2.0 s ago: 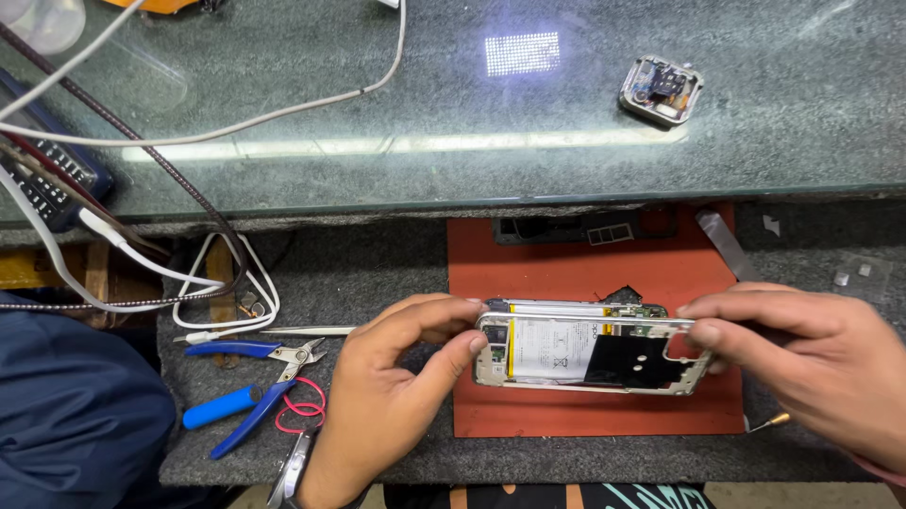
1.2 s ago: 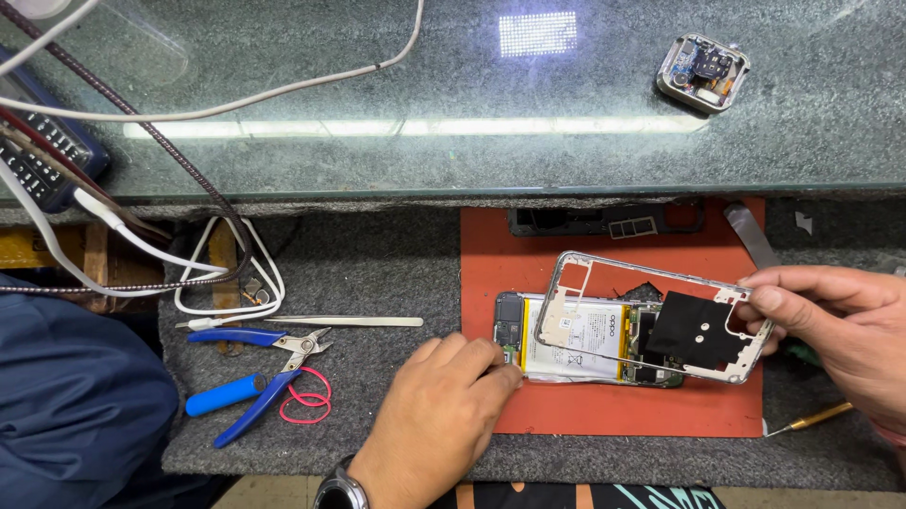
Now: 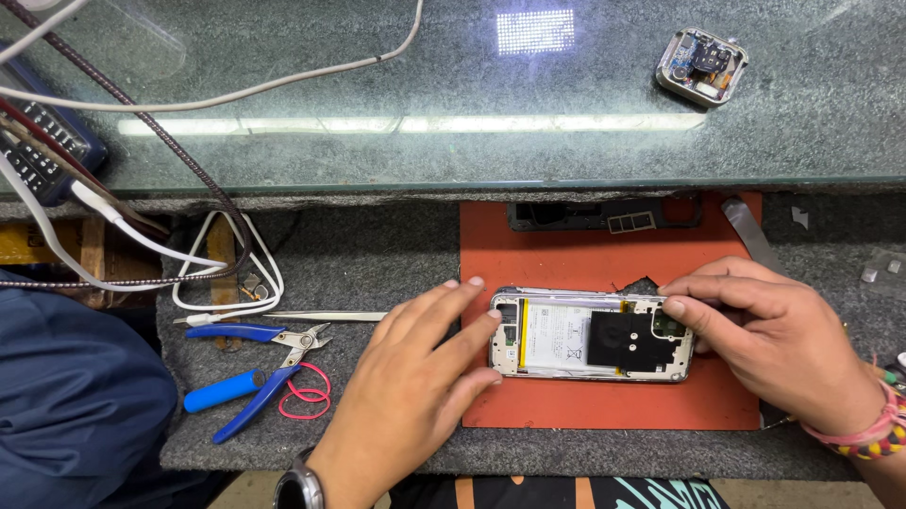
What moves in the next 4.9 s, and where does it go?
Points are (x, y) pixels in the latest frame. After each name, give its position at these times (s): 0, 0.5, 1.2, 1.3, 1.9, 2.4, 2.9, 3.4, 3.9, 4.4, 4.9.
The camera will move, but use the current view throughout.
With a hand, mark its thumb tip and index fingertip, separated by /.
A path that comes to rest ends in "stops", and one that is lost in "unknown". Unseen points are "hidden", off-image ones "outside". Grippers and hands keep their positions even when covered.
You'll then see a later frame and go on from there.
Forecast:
silver phone midframe with black film: (592, 336) (591, 337) (592, 335) (591, 336) (591, 342) (613, 333) (600, 298) (604, 432) (592, 436) (630, 385) (640, 429)
opened phone body with white battery: (589, 335) (592, 336) (594, 335) (593, 335) (591, 342) (610, 333) (597, 303) (606, 446) (593, 449) (644, 384) (645, 425)
left hand: (492, 383)/(489, 319) (502, 373)/(502, 310) (510, 388)/(522, 289) (506, 386)/(523, 289) (507, 379)/(535, 269) (498, 331)/(524, 306) (504, 352)/(513, 293) (565, 378)/(611, 364) (536, 371)/(567, 359) (500, 395)/(554, 396) (589, 449)/(600, 441)
right hand: (677, 310)/(664, 300) (680, 308)/(673, 283) (680, 301)/(682, 287) (677, 302)/(681, 285) (682, 311)/(673, 304) (723, 264)/(699, 250) (728, 260)/(675, 260) (659, 349)/(647, 355) (649, 363)/(631, 369) (725, 306)/(690, 308) (693, 332)/(662, 329)

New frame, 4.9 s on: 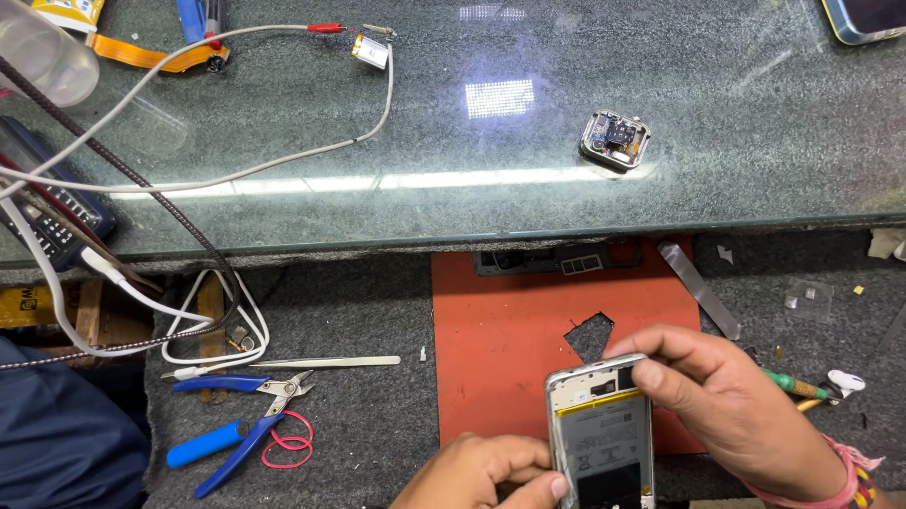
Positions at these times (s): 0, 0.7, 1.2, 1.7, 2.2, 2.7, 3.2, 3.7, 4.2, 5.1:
silver phone midframe with black film: (604, 464) (624, 482) (612, 481) (564, 351) (555, 347) (558, 351) (561, 350) (560, 347) (558, 347) (568, 360)
opened phone body with white battery: (604, 457) (624, 482) (612, 481) (560, 354) (551, 340) (554, 341) (557, 339) (557, 338) (558, 346) (564, 363)
left hand: (557, 484)/(570, 479) (580, 416)/(592, 423) (579, 433)/(590, 428) (460, 360)/(462, 322) (508, 358)/(493, 334) (510, 358)/(498, 340) (511, 362)/(497, 341) (507, 355)/(504, 339) (485, 357)/(488, 344) (510, 398)/(523, 351)
right hand: (644, 369)/(620, 368) (676, 395)/(658, 416) (665, 409)/(642, 423) (637, 375)/(620, 356) (604, 358)/(594, 335) (605, 366)/(598, 332) (635, 361)/(617, 331) (632, 362)/(618, 332) (650, 359)/(634, 331) (640, 370)/(608, 380)

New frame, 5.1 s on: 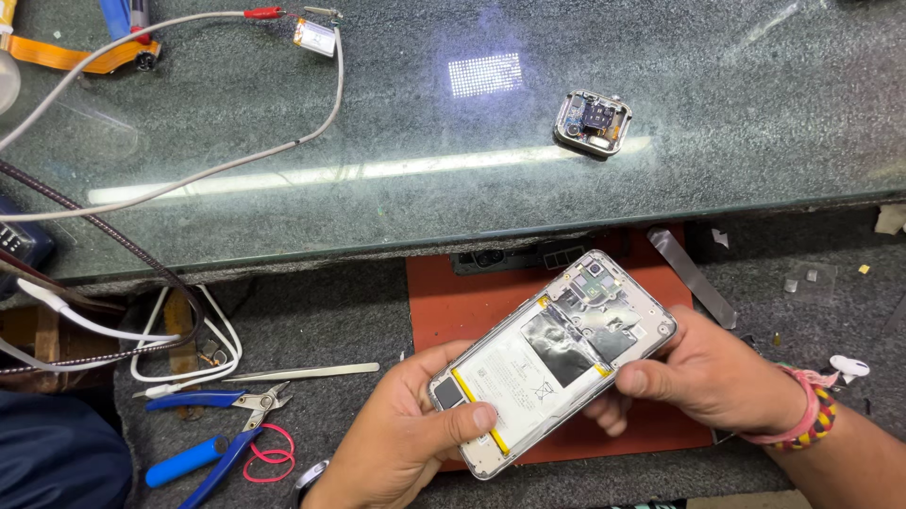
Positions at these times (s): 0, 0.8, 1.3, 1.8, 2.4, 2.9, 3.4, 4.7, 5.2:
silver phone midframe with black film: (552, 363) (557, 376) (544, 365) (544, 341) (542, 339) (543, 336) (563, 333) (541, 344) (455, 240)
opened phone body with white battery: (548, 366) (551, 378) (540, 365) (544, 343) (542, 340) (540, 337) (558, 333) (538, 344) (451, 241)
left hand: (489, 410)/(505, 354) (475, 381)/(507, 345) (468, 368)/(511, 366) (516, 362)/(517, 340) (518, 361)/(520, 339) (475, 358)/(478, 327) (458, 361)/(436, 298) (444, 374)/(465, 339) (345, 256)/(385, 241)
right hand: (628, 373)/(595, 381) (660, 468)/(672, 458) (585, 379)/(574, 350) (592, 359)/(589, 339) (569, 355)/(564, 332) (573, 356)/(567, 333) (592, 361)/(594, 350) (649, 317)/(649, 282) (587, 154)/(604, 58)

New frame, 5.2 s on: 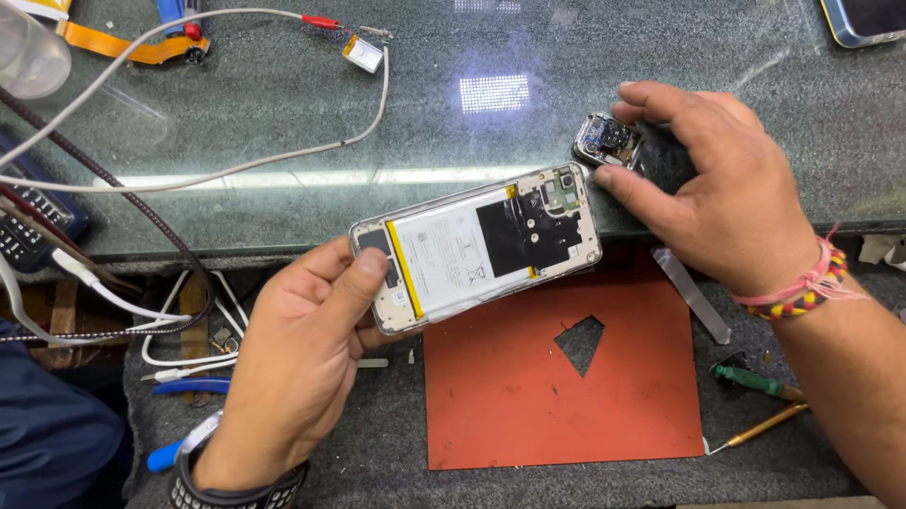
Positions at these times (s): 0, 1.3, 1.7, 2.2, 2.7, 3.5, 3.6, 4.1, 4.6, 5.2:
silver phone midframe with black film: (476, 249) (520, 209) (526, 206) (510, 204) stops
opened phone body with white battery: (471, 249) (516, 209) (521, 206) (506, 204) stops
opened smartwatch body: (607, 144) (668, 117) stops
gray phone back cover: hidden (559, 313) (562, 316) (564, 351) stops
silver SIM tray: hidden (583, 346) (584, 352) (587, 385) stops
black square camera lens cover: hidden (509, 326) (512, 328) (514, 370) stops
gold precision screwdriver with black cap: (769, 423) hidden hidden hidden (745, 437) (765, 420) (751, 439) (653, 413) (601, 342) (585, 345)
left hand: (374, 256)/(410, 245) (460, 282)/(399, 153) (457, 284)/(407, 157) (428, 276)/(392, 181) (434, 269)/(411, 201) (434, 268)/(413, 215) (434, 268)/(413, 215) (432, 261)/(414, 212) (442, 267)/(423, 222) (428, 274)/(408, 226)
right hand: (604, 177)/(627, 91) (624, 374)/(627, 359) (619, 374)/(617, 295) (653, 393)/(649, 330) (762, 442)/(749, 424) (733, 428)/(711, 393) (717, 441)/(687, 416) (679, 447)/(632, 431) (618, 359)/(605, 348) (597, 359)/(587, 343)

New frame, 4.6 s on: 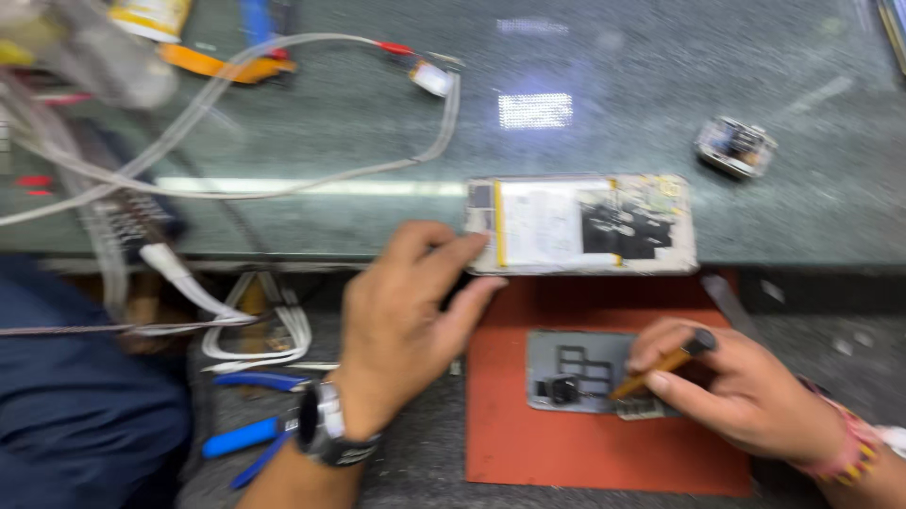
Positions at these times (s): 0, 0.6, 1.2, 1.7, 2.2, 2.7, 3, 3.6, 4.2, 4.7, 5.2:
gold precision screwdriver with black cap: (660, 366) (646, 364) (674, 367) (722, 378) (732, 397) (768, 383) (825, 271) (750, 193) (748, 221) (685, 304) (680, 350)
left hand: (496, 283)/(480, 238) (480, 289)/(465, 241) (519, 331)/(520, 295) (600, 419)/(604, 397) (590, 408)/(594, 393) (593, 396)/(586, 329) (525, 302)/(502, 242) (500, 293)/(470, 224) (508, 301)/(492, 262) (556, 364)/(550, 334) (554, 363)/(549, 334)
right hand: (659, 381)/(645, 369) (639, 379)/(628, 363) (667, 384)/(657, 370) (710, 390)/(706, 370) (707, 406)/(703, 391) (757, 391)/(742, 377) (864, 267)/(850, 239) (722, 212)/(728, 179) (719, 242)/(720, 219) (665, 321)/(666, 294) (657, 373)/(667, 329)

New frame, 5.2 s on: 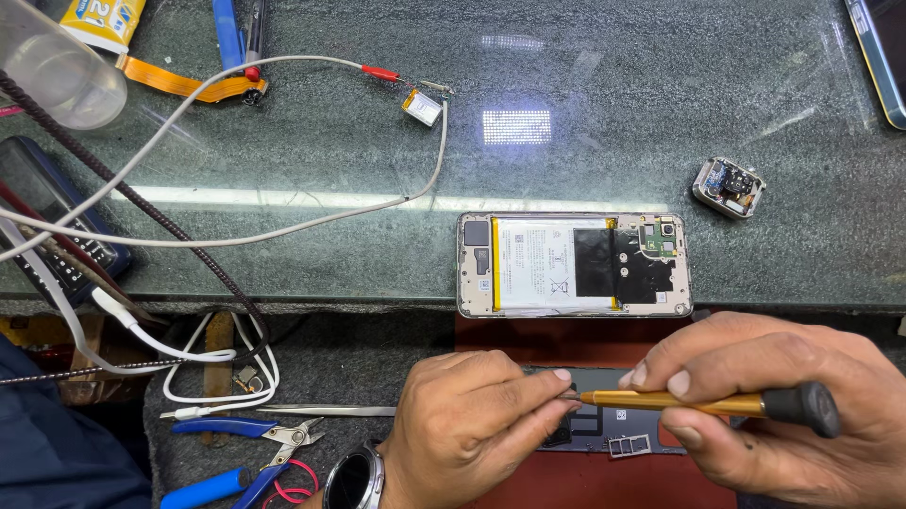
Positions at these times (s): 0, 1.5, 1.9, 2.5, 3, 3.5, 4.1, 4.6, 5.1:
gold precision screwdriver with black cap: (701, 403) (812, 267) (763, 261) (759, 261) (747, 259) (717, 246) (655, 269) (720, 245) (722, 236)
left hand: (570, 411)/(565, 381) (536, 355)/(518, 293) (528, 348)/(513, 287) (525, 345)/(516, 287) stops
right hand: (677, 425)/(688, 381) (760, 266)/(771, 246) (735, 274)/(745, 246) (729, 275)/(739, 244) (715, 275)/(722, 237) (688, 280)/(686, 218) (733, 304)/(722, 297) (697, 292)/(690, 252) (685, 290)/(700, 237)

